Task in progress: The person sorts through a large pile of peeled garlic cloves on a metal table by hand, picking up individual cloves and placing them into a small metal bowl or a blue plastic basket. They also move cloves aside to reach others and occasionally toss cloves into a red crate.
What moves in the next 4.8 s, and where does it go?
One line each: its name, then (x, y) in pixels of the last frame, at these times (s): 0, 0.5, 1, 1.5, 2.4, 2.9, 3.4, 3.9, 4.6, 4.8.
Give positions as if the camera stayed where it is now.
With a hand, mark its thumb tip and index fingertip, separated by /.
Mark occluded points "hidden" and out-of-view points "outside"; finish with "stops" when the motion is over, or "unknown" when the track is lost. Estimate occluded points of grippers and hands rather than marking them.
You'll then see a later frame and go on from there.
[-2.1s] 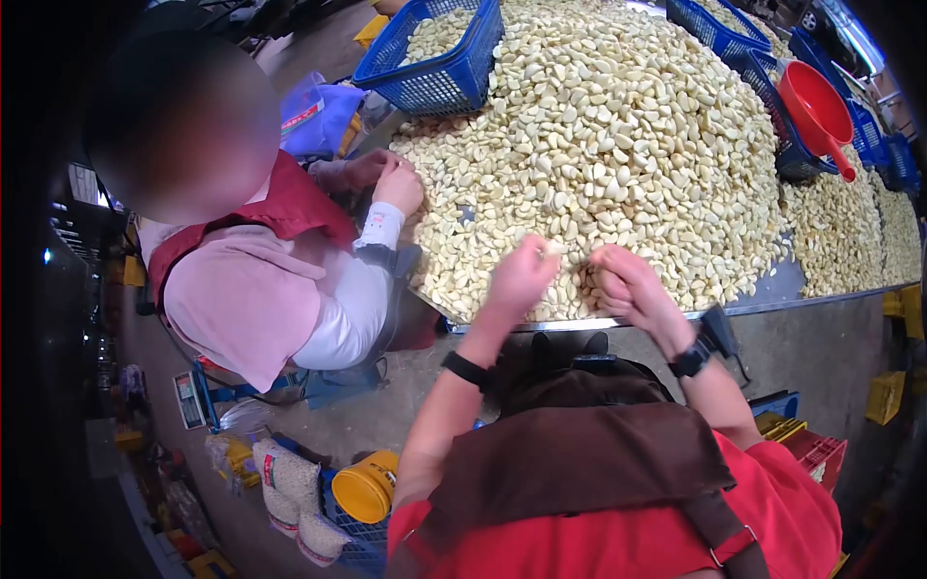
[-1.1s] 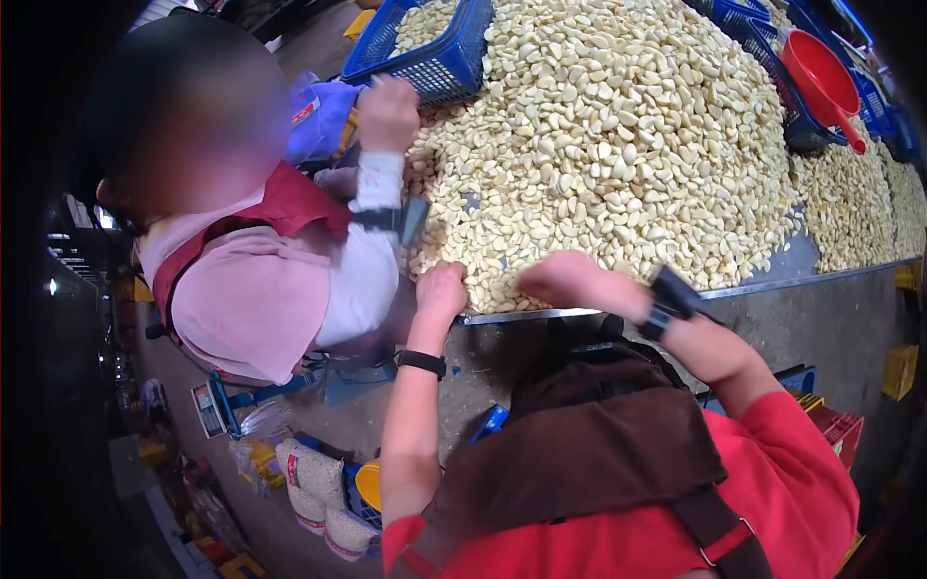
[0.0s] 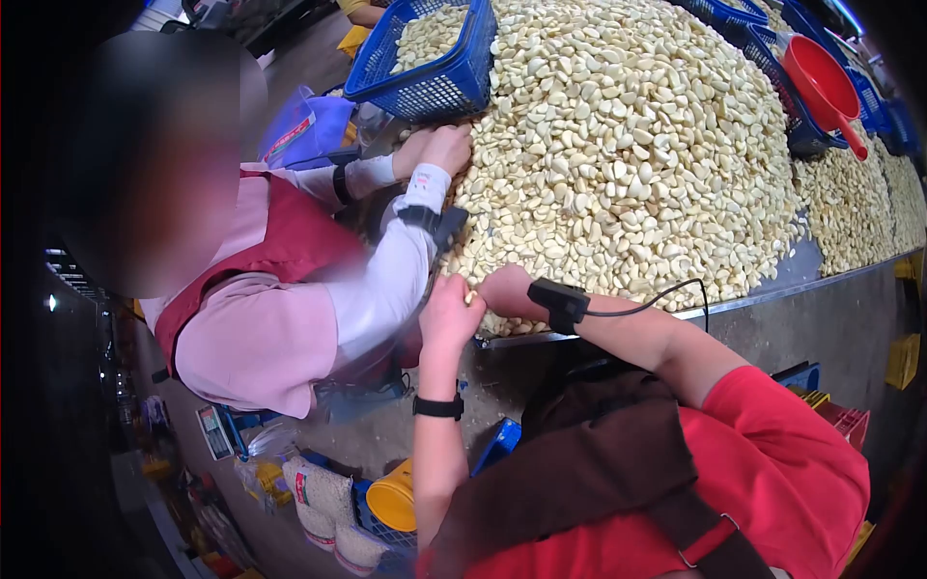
left hand: (478, 300)/(464, 293) (462, 269)/(474, 262) (571, 210)/(561, 209) (547, 268)/(543, 272) (574, 291)/(577, 281) (519, 265)/(518, 250) (571, 295)/(570, 281) (571, 269)/(570, 272) (572, 288)/(557, 270) (624, 272)/(599, 263)
right hand: (493, 300)/(496, 299) (498, 303)/(507, 296) (629, 252)/(616, 259) (537, 248)/(541, 251) (662, 262)/(658, 265) (622, 253)/(624, 249) (623, 288)/(627, 286) (640, 260)/(643, 258) (608, 266)/(612, 263) (607, 246)/(608, 255)

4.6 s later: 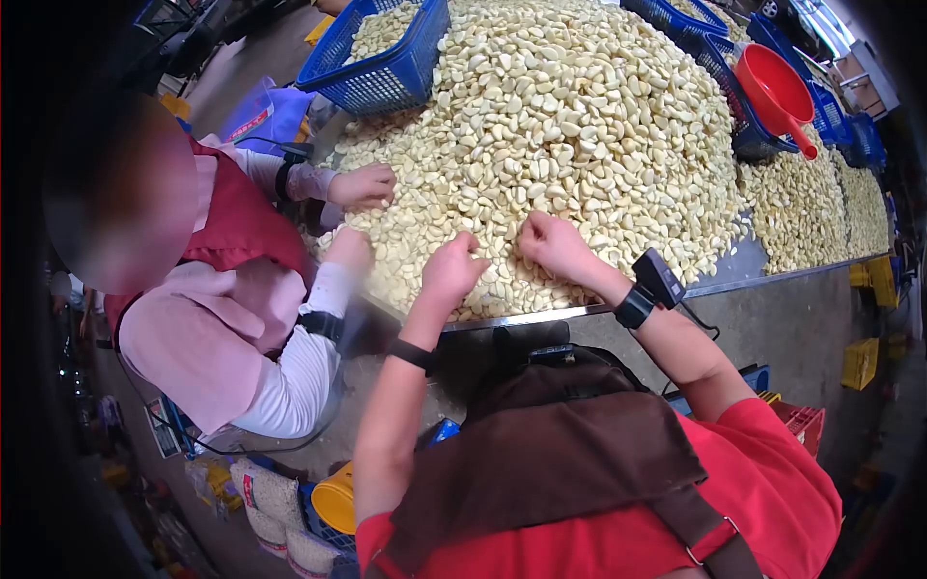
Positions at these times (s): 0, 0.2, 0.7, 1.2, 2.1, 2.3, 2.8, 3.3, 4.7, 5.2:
handful of peeled garlic cloves: hidden hidden hidden hidden hidden hidden hidden hidden (558, 250) (705, 232)
left hand: (489, 267)/(476, 251) (533, 247)/(510, 239) (510, 225)/(511, 218) (476, 275)/(463, 261) (501, 275)/(501, 281) (487, 294)/(480, 295) (461, 273)/(462, 274) (503, 209)/(498, 201) (545, 198)/(550, 196) (519, 252)/(522, 240)
right hand: (523, 245)/(527, 243) (518, 223)/(520, 232) (513, 211)/(517, 222) (619, 326)/(623, 320) (554, 234)/(551, 243) (581, 279)/(582, 284) (516, 291)/(517, 290) (588, 226)/(583, 245) (574, 216)/(546, 225) (723, 214)/(707, 201)

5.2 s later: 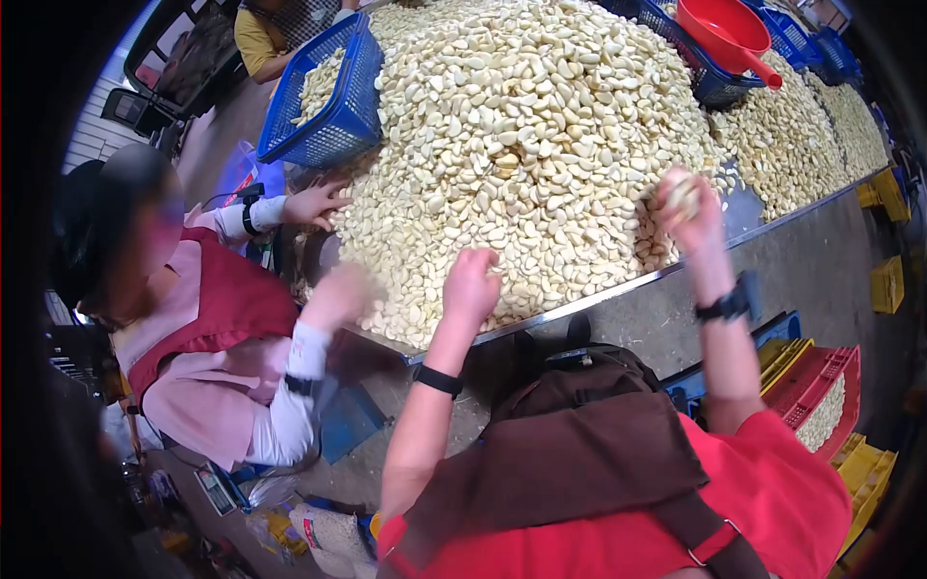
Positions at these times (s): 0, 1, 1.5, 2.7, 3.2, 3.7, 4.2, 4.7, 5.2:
handful of peeled garlic cloves: (681, 200) (613, 239) hidden hidden hidden hidden hidden hidden hidden
left hand: (491, 269)/(492, 256) (553, 267)/(543, 247) (399, 282)/(391, 265) (426, 290)/(411, 286) (382, 292)/(385, 278) (410, 264)/(413, 264) (402, 321)/(396, 308) (421, 287)/(411, 279) (426, 302)/(418, 300)
right hand: (696, 176)/(675, 166) (621, 213)/(610, 216) (607, 163)/(598, 163) (415, 275)/(429, 286) (450, 259)/(450, 274) (446, 264)/(444, 262) (405, 272)/(405, 269) (422, 270)/(425, 274) (486, 300)/(504, 305)

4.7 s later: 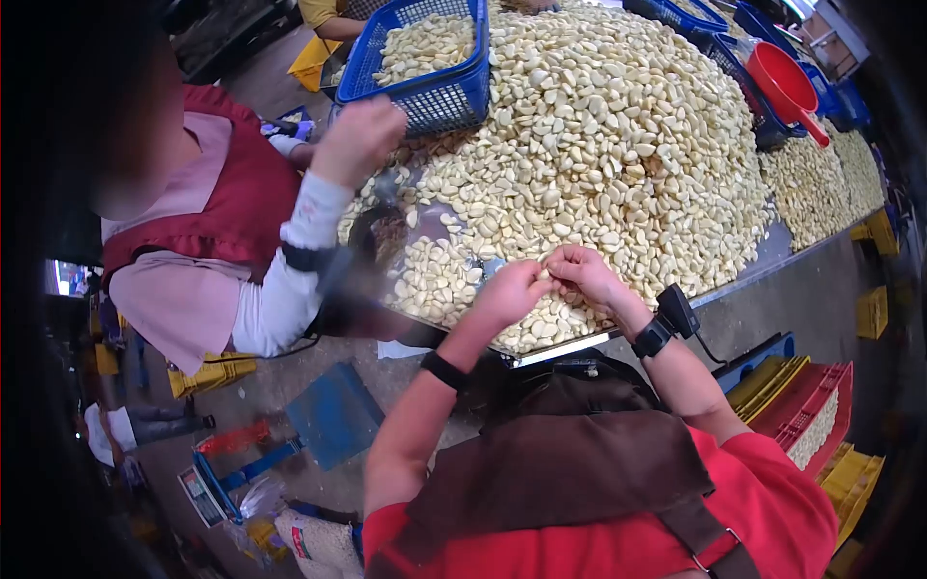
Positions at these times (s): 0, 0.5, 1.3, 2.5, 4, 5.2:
left hand: (538, 282)/(524, 273) (545, 298)/(530, 296) (509, 270)/(507, 279) (476, 253)/(488, 235) (495, 251)/(492, 253) (459, 382)/(464, 385)
right hand: (551, 263)/(551, 269) (635, 298)/(644, 305) (522, 279)/(526, 271) (550, 288)/(550, 280) (518, 238)/(516, 251) (466, 247)/(465, 245)

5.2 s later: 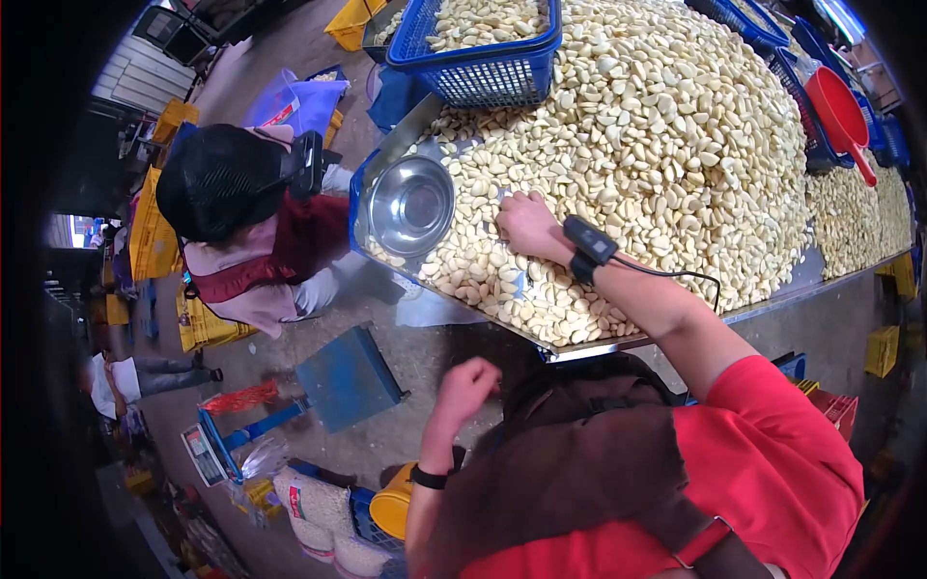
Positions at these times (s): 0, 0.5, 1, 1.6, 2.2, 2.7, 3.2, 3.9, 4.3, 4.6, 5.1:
left hand: (493, 372)/(496, 375) (533, 230)/(537, 218) (567, 232)/(562, 209) (549, 258)/(547, 254) (637, 299)/(625, 266) (583, 221)/(578, 218) (563, 234)/(570, 225) (563, 251)/(555, 253) (515, 205)/(511, 198) (520, 219)/(517, 209) (599, 279)/(597, 280)
right hand: (512, 231)/(511, 229) (716, 366)/(725, 359) (609, 203)/(602, 196) (630, 241)/(631, 245) (623, 270)/(616, 281) (641, 323)/(652, 327) (645, 315)/(657, 317) (601, 234)/(600, 231) (609, 252)/(607, 252) (630, 271)/(618, 266) (628, 270)/(628, 264)

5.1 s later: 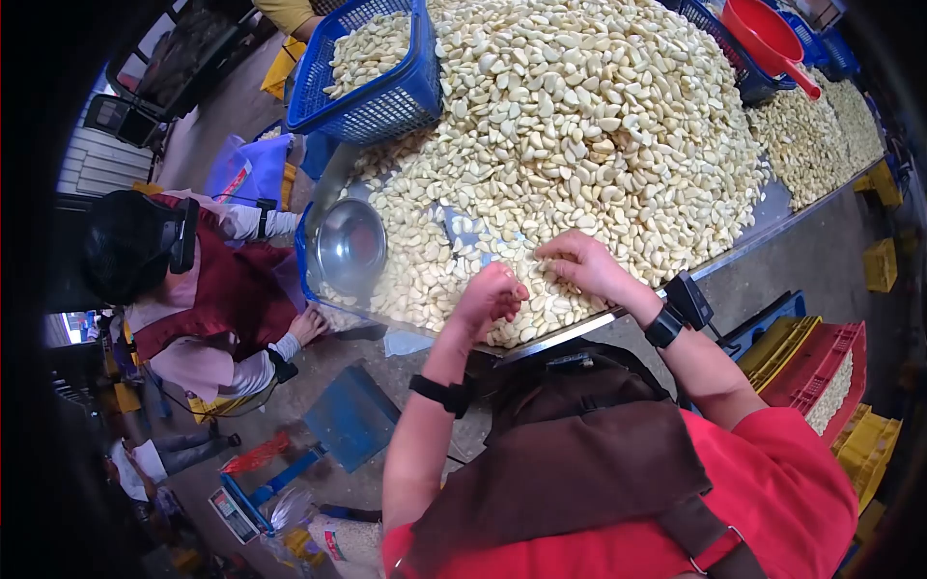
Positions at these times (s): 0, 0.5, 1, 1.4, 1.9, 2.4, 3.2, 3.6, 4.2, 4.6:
peeled garlic clove: hidden hidden hidden hidden hidden hidden hidden (543, 255) (553, 259) (563, 286)
left hand: (517, 277)/(515, 279) (556, 303)/(558, 302) (449, 228)/(451, 231) (423, 205)/(421, 205) (454, 238)/(453, 240) (514, 226)/(515, 220) (483, 271)/(482, 255) (503, 270)/(497, 257) (557, 275)/(551, 270) (565, 294)/(564, 287)
right hand: (549, 260)/(550, 253) (569, 307)/(567, 306) (722, 344)/(723, 338) (668, 305)/(676, 302) (530, 258)/(527, 246) (604, 218)/(610, 218) (568, 245)/(567, 235) (554, 255)/(540, 249) (568, 263)/(550, 245) (575, 272)/(576, 273)

